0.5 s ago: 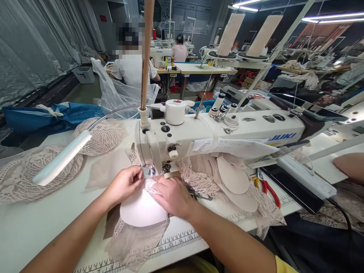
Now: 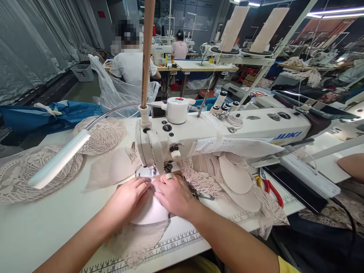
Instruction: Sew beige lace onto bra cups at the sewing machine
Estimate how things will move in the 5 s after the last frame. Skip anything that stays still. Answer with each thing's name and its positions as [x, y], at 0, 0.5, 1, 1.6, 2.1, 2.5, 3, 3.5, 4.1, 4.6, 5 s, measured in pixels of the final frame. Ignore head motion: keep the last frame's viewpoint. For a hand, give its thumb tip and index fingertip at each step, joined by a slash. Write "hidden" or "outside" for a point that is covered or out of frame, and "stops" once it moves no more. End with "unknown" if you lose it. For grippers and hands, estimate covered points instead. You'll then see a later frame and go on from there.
beige bra cup with lace: [145, 217] [145, 214] [143, 209] [140, 208] [140, 204] [139, 202] [140, 200] [140, 200] [140, 197] [141, 196] [133, 173]
left hand: [146, 189]/[151, 188] [149, 190]/[153, 178] [150, 185]/[153, 177] [149, 186]/[154, 182] [147, 188]/[152, 183] [144, 185]/[153, 182] [144, 186]/[156, 180] [145, 186]/[153, 184] [145, 181]/[153, 182] [146, 185]/[149, 182] [145, 186]/[142, 192]
right hand: [157, 191]/[155, 185] [157, 190]/[157, 184] [158, 185]/[160, 182] [164, 182]/[163, 187] [162, 187]/[158, 188] [164, 186]/[157, 184] [164, 185]/[156, 179] [164, 181]/[157, 178] [165, 184]/[156, 180] [164, 181]/[156, 177] [165, 182]/[157, 181]

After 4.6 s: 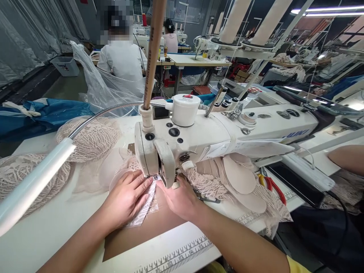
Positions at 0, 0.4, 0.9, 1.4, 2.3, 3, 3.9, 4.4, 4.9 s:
beige bra cup with lace: [142, 206] [131, 181] [133, 180] [131, 178] [131, 181] [131, 178] stops
left hand: [148, 193]/[150, 189] [146, 196]/[143, 201] [145, 196]/[148, 197] [145, 204]/[156, 191] [142, 210]/[154, 206] [143, 205]/[153, 197] [146, 200]/[156, 190] [147, 198]/[156, 188] [145, 200]/[155, 191]
right hand: [167, 188]/[157, 183] [168, 188]/[159, 187] [169, 196]/[159, 195] [168, 195]/[156, 189] [167, 202]/[152, 206] [170, 195]/[155, 191] [170, 196]/[159, 196] [169, 195]/[160, 194] [171, 197]/[155, 195]

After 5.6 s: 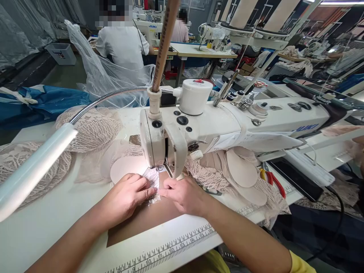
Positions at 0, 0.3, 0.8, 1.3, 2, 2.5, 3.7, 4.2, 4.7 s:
beige bra cup with lace: [133, 169] [133, 169] [131, 166] [129, 165] [125, 161] [123, 160] [121, 176] [121, 175] [120, 173]
left hand: [147, 193]/[157, 192] [146, 194]/[157, 192] [149, 189]/[159, 183] [148, 185]/[156, 179] [148, 179]/[157, 176] [146, 180]/[149, 178] [150, 190]/[157, 180] [152, 189]/[159, 181] [152, 186]/[161, 182]
right hand: [173, 192]/[162, 195] [173, 193]/[162, 195] [172, 194]/[164, 194] [170, 191]/[166, 192] [169, 180]/[158, 174] [170, 181]/[159, 176] [167, 189]/[160, 186] [164, 193]/[167, 196] [164, 188]/[168, 193]

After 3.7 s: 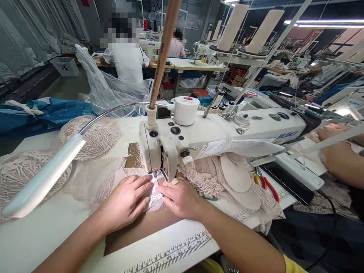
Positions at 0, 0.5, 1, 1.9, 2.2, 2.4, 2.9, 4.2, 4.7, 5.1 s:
beige bra cup with lace: [121, 182] [120, 181] [120, 179] [114, 172] [110, 170] [107, 172] [136, 205] [138, 245] [141, 247] [143, 249]
small black thread snips: [208, 197] [208, 197] [208, 197] [208, 197] [208, 197] [202, 194] [189, 188] [161, 200] [159, 205] [160, 207]
left hand: [148, 196]/[155, 186] [150, 195]/[157, 187] [150, 192]/[159, 188] [142, 181]/[148, 182] [142, 182]/[145, 176] [144, 184]/[146, 172] [143, 230]/[157, 232] [146, 209]/[140, 222] [149, 213]/[128, 221] [151, 215]/[129, 222]
right hand: [164, 194]/[158, 192] [161, 199]/[164, 202] [162, 194]/[165, 199] [166, 188]/[157, 183] [166, 188]/[159, 185] [182, 196]/[180, 199] [200, 193]/[190, 189] [158, 206]/[150, 197] [154, 210]/[149, 208] [155, 214]/[149, 207]

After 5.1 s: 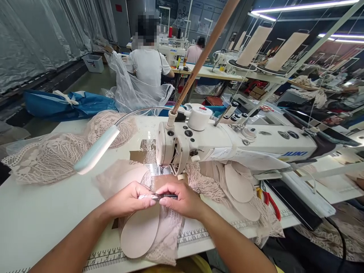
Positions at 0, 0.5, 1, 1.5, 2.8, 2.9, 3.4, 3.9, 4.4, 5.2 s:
beige bra cup with lace: [148, 225] [148, 231] [150, 231] [154, 233] [154, 234] [155, 237] [184, 234] [180, 236] stops
beige bra cup with lace: [121, 177] [121, 177] [121, 177] [121, 177] [121, 177] [121, 177] [116, 214] [116, 224] [120, 232] [125, 231]
small black thread snips: [165, 196] [162, 197] [164, 192] [166, 200] [164, 189] [172, 191] [179, 205] [156, 190] [158, 189] [154, 193]
left hand: [157, 201]/[138, 204] [157, 206]/[149, 211] [144, 201]/[150, 191] [144, 219]/[146, 214] [153, 204]/[144, 216] [145, 196]/[138, 202] [135, 181]/[131, 186] [131, 188]/[132, 187] [146, 199]/[140, 202] [149, 200]/[141, 207]
right hand: [160, 201]/[155, 195] [155, 201]/[153, 193] [156, 203]/[156, 195] [157, 207]/[157, 206] [162, 192]/[159, 188] [162, 196]/[159, 187] [177, 207]/[175, 212] [148, 197]/[150, 200] [148, 197]/[147, 190] [150, 194]/[147, 193]

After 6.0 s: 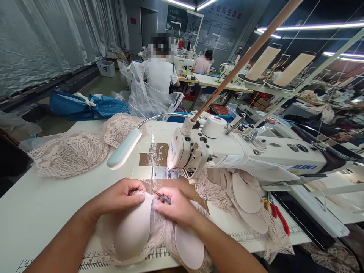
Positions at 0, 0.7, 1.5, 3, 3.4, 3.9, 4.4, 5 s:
beige bra cup with lace: [134, 230] [138, 224] [140, 229] [149, 221] [163, 208] [162, 195] [164, 192] [163, 185]
small black thread snips: [162, 197] [168, 190] [162, 196] [179, 196] [184, 187] [174, 192] stops
left hand: [146, 197]/[142, 201] [157, 194]/[147, 203] [158, 202]/[144, 203] [148, 186]/[151, 180] [162, 192]/[164, 184] [162, 187]/[169, 178] [162, 183]/[165, 182] [159, 178]/[159, 180]
right hand: [154, 205]/[156, 202] [163, 193]/[158, 188] [156, 202]/[156, 196] [174, 202]/[178, 205] [180, 190]/[179, 192] [178, 193]/[173, 189] [179, 193]/[175, 191] [177, 193]/[170, 181]

